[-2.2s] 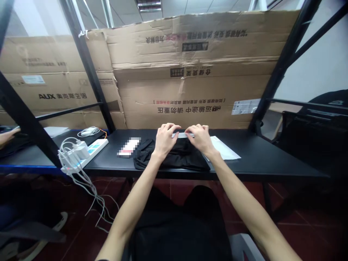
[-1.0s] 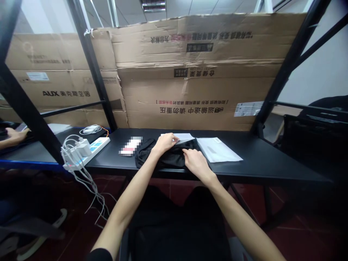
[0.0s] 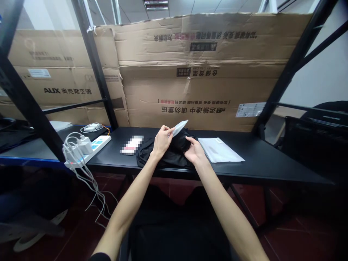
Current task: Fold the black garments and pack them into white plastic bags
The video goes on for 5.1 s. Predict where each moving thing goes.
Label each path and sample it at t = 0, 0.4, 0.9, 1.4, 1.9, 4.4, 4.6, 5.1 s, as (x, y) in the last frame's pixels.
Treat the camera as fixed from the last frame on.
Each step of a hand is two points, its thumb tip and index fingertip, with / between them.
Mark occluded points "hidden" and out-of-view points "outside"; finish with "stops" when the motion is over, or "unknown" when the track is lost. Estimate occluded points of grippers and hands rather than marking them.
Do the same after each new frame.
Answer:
white plastic bag: (178, 128) (176, 127) (181, 136) (178, 136) (181, 134) (176, 143) stops
black garment: (184, 142) (187, 141) (189, 147) (186, 151) (185, 148) (179, 148) (180, 148) hidden
left hand: (172, 133)/(176, 128) (169, 131)/(173, 126) (178, 140)/(181, 139) (178, 138)/(180, 137) (176, 140)/(181, 138) (166, 154)/(173, 147) (165, 154)/(168, 154) (165, 153)/(165, 155)
right hand: (185, 137)/(183, 136) (189, 137)/(188, 135) (189, 144)/(188, 139) (184, 146)/(182, 144) (185, 141)/(185, 140) (187, 145)/(187, 140) (187, 150)/(187, 146) (167, 155)/(165, 155)

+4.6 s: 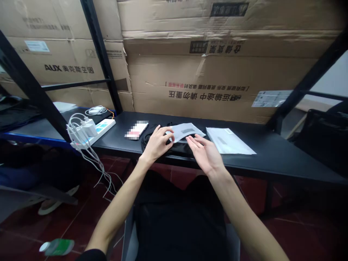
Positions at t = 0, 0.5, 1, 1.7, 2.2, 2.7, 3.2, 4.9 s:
white plastic bag: (185, 131) (183, 130) (177, 131) (179, 131) (176, 128) (206, 113) (206, 121) (210, 120)
black garment: (178, 149) (178, 149) (178, 149) (178, 149) (178, 149) (178, 149) (178, 149) (188, 136)
left hand: (172, 141)/(174, 141) (171, 140)/(171, 142) (170, 139)/(169, 141) (167, 137)/(167, 138) (166, 135)/(167, 125) (168, 138)/(171, 136) (168, 138)/(171, 136) (170, 126)/(175, 125)
right hand: (195, 139)/(196, 134) (173, 142)/(171, 142) (183, 139)/(181, 139) (200, 137)/(197, 133) (190, 131)/(181, 124) (213, 117)/(207, 110) (205, 124)/(205, 119) unknown

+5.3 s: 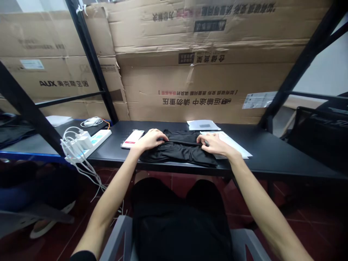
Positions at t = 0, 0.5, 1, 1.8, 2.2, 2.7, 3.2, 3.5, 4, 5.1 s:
black garment: (179, 146) (175, 151) (175, 150) (174, 140) (174, 140) (178, 140) (179, 140) (186, 139) (189, 141) (178, 138)
left hand: (164, 142)/(168, 142) (147, 158)/(147, 156) (145, 151)/(146, 152) (153, 130)/(153, 131) (150, 130)/(151, 130) (152, 138)/(151, 137) (161, 133)/(161, 127) (177, 136)/(179, 130) (183, 143)/(186, 139) (170, 131)/(168, 120)
right hand: (203, 146)/(198, 144) (205, 163)/(205, 162) (212, 153)/(210, 154) (203, 131)/(204, 133) (197, 128)/(197, 127) (156, 143)/(167, 134) (160, 144)/(169, 135) (181, 147)/(189, 138) (184, 151)/(190, 137) (166, 150)/(168, 140)

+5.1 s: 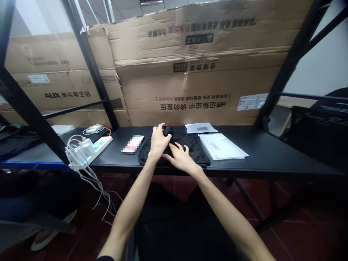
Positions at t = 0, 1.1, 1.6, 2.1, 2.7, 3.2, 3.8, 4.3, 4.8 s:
black garment: (175, 141) (180, 146) (181, 146) (182, 146) (180, 149) (180, 149) (179, 143) (186, 137) (185, 140)
white plastic bag: (222, 146) (223, 146) (214, 141) (182, 134) (179, 138) (176, 138) (172, 135) (172, 129) (172, 140)
left hand: (168, 135)/(166, 125) (186, 144)/(187, 139) (186, 145)/(187, 140) (178, 134)/(181, 129) (174, 141)/(175, 140) (174, 142)/(176, 141) (173, 141)/(174, 140) (166, 134)/(169, 130) (171, 140)/(175, 137)
right hand: (165, 153)/(167, 144) (211, 146)/(213, 148) (215, 143)/(214, 143) (189, 133)/(187, 133) (183, 155)/(180, 155) (183, 153)/(181, 152) (176, 137)/(178, 137) (186, 135)/(187, 134) (186, 137)/(182, 136)

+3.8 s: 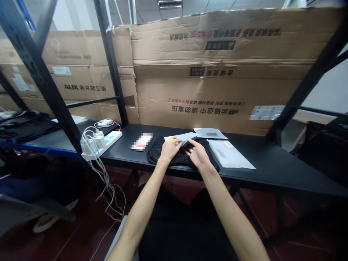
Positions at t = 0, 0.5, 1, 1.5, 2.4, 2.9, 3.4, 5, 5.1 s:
black garment: (189, 146) (196, 140) (197, 143) (192, 151) (191, 148) (191, 147) (190, 146) hidden hidden
left hand: (182, 142)/(183, 142) (176, 135)/(180, 131) (181, 141)/(185, 139) (180, 139)/(182, 138) (183, 142)/(187, 137) (181, 143)/(187, 138) (183, 142)/(188, 139) (185, 144)/(190, 141) (184, 147)/(189, 140)
right hand: (187, 139)/(188, 139) (197, 138)/(197, 137) (198, 140)/(193, 139) (188, 149)/(188, 147) (191, 141)/(194, 142) (194, 146)/(193, 140) (190, 144)/(190, 139) unknown

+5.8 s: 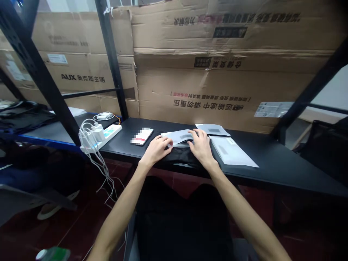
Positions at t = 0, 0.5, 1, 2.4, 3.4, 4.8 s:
white plastic bag: (179, 136) (179, 137) (182, 136) (177, 132) (209, 127) (212, 125)
left hand: (171, 146)/(172, 147) (167, 145)/(169, 145) (168, 144)/(168, 146) (167, 140)/(170, 137) (170, 145)/(173, 146) (177, 133)/(178, 133)
right hand: (189, 142)/(189, 135) (189, 141)/(187, 136) (172, 143)/(170, 144) (189, 134)/(179, 128) (204, 130)/(208, 123) (207, 136)/(207, 136)

